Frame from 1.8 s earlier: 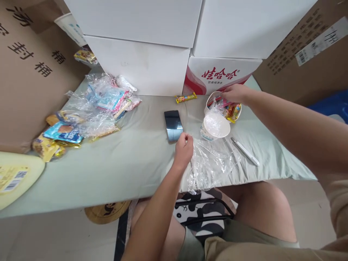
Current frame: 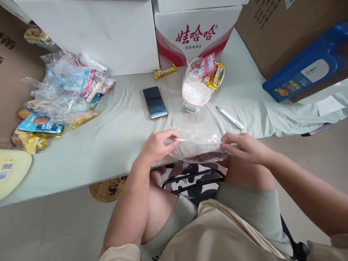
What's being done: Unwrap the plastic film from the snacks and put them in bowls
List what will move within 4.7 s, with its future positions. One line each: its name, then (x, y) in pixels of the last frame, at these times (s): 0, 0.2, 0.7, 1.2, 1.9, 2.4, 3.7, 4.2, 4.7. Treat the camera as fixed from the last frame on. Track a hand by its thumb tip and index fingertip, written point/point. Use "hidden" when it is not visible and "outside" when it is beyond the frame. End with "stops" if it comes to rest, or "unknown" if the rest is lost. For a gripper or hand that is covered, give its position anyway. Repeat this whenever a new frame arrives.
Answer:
clear plastic film: (198, 144) (209, 161) (190, 134) (193, 132) (196, 133) (197, 148) hidden (193, 104) (197, 108)
left hand: (179, 140)/(178, 141) (182, 139)/(176, 141) (151, 107)/(168, 114) (176, 131)/(181, 126) (186, 133)/(183, 126) (179, 133)/(182, 144) unknown
right hand: (220, 143)/(221, 146) (226, 151)/(224, 148) (183, 127)/(187, 130) (202, 136)/(194, 128) (206, 130)/(204, 122) (221, 138)/(212, 148) (196, 143)/(188, 145) (194, 138)/(185, 141) (192, 138)/(185, 141)

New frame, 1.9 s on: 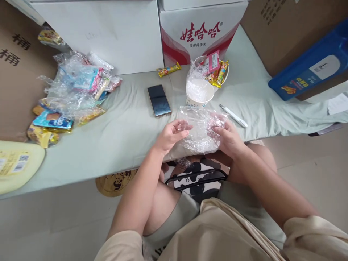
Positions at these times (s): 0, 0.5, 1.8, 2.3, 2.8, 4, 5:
clear plastic film: (200, 130) (200, 145) hidden (197, 102) (201, 106) (226, 75) (226, 75)
white bowl of yellow snack bars: (211, 73) (211, 73) (211, 73) (211, 73) (211, 73) (222, 67) (243, 24)
white paper bowl with blue pattern: (200, 94) (200, 94) (200, 94) (200, 94) (200, 94) (200, 93) (212, 83)
left hand: (189, 130)/(187, 123) (183, 130)/(185, 141) unknown
right hand: (209, 128)/(207, 120) (225, 135)/(215, 145) (199, 140)/(191, 143) (197, 136)/(188, 139) (195, 135)/(188, 138) (221, 83)/(220, 82) (231, 59)/(230, 49)

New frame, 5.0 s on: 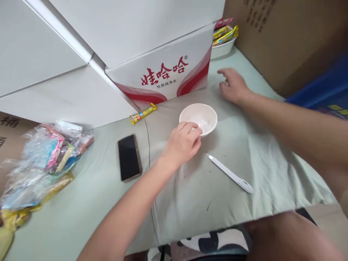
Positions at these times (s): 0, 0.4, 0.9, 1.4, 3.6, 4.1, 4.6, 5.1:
white paper bowl with blue pattern: (198, 121) (204, 119) (212, 122) stops
clear plastic bowl: hidden hidden (11, 133) (11, 133) (1, 148) outside outside (170, 130)
bunch of film-wrapped snacks: hidden hidden (8, 132) (8, 132) outside outside (15, 167) (15, 167)
left hand: (197, 137)/(201, 136) (200, 161)/(210, 145) (61, 200)/(44, 192) (55, 200)/(63, 192) (2, 157)/outside outside outside (166, 164)/(170, 151)
right hand: (221, 85)/(216, 72) (222, 144)/(210, 134) (181, 209)/(176, 201) (181, 207)/(179, 201) (185, 208)/(181, 203) (179, 211)/(178, 204) (180, 204)/(179, 201) (192, 200)/(187, 194)

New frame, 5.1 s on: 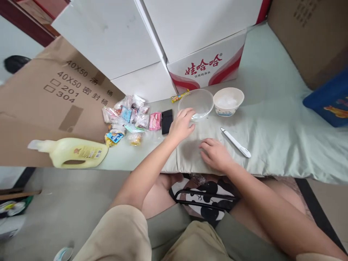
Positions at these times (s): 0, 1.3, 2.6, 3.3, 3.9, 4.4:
white utility knife: (236, 143) (236, 143) (236, 143) (237, 136) (230, 142) (239, 131)
pink and blue snack packets: (156, 121) (159, 143) (189, 145) (181, 133) (191, 137) (194, 142)
clear plastic film: (155, 130) (170, 146) (195, 147) (184, 133) (193, 137) (190, 141)
left hand: (189, 125)/(193, 118) (158, 139)/(155, 133) (185, 138)/(193, 142) (184, 140)/(176, 130) (188, 141)/(184, 134) (169, 137)/(169, 137)
right hand: (201, 151)/(198, 149) (188, 159)/(184, 144) (185, 141)/(196, 140) (235, 143)/(239, 141) (228, 145)/(228, 145) (216, 143)/(213, 145)

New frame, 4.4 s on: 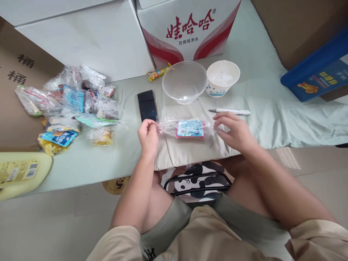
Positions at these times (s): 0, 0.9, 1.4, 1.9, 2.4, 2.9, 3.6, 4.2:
pink and blue snack packets: (190, 129) (187, 137) (192, 132) (196, 127) (194, 61) (188, 97) (189, 95) (184, 92)
clear plastic film: (182, 128) (180, 148) (179, 148) (166, 145) (157, 136) (157, 140) (156, 142) (154, 141)
left hand: (154, 126)/(155, 126) (169, 126)/(167, 131) (175, 125)/(182, 129) (156, 123)/(155, 127) (144, 122)/(142, 125) stops
right hand: (216, 127)/(213, 129) (196, 144)/(195, 146) (194, 139)/(193, 127) (196, 134)/(200, 124) (205, 64)/(201, 46) (183, 99)/(188, 97) (185, 99)/(184, 92) (183, 97)/(188, 88)

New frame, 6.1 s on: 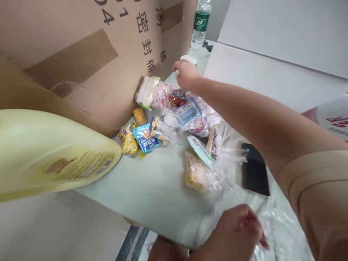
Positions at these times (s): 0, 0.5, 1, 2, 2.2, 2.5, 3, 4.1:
white paper bowl with blue pattern: (189, 62) (175, 68) (230, 98) outside stops
clear plastic film: (264, 225) (234, 202) (249, 251) outside outside (326, 241) (320, 240) outside
left hand: (267, 222)/(258, 231) (228, 219)/(227, 224) (249, 222)/(246, 231) (345, 240)/(320, 239) (347, 236)/(300, 203) (313, 235)/(261, 177) (294, 233)/(269, 187) outside/(332, 259)

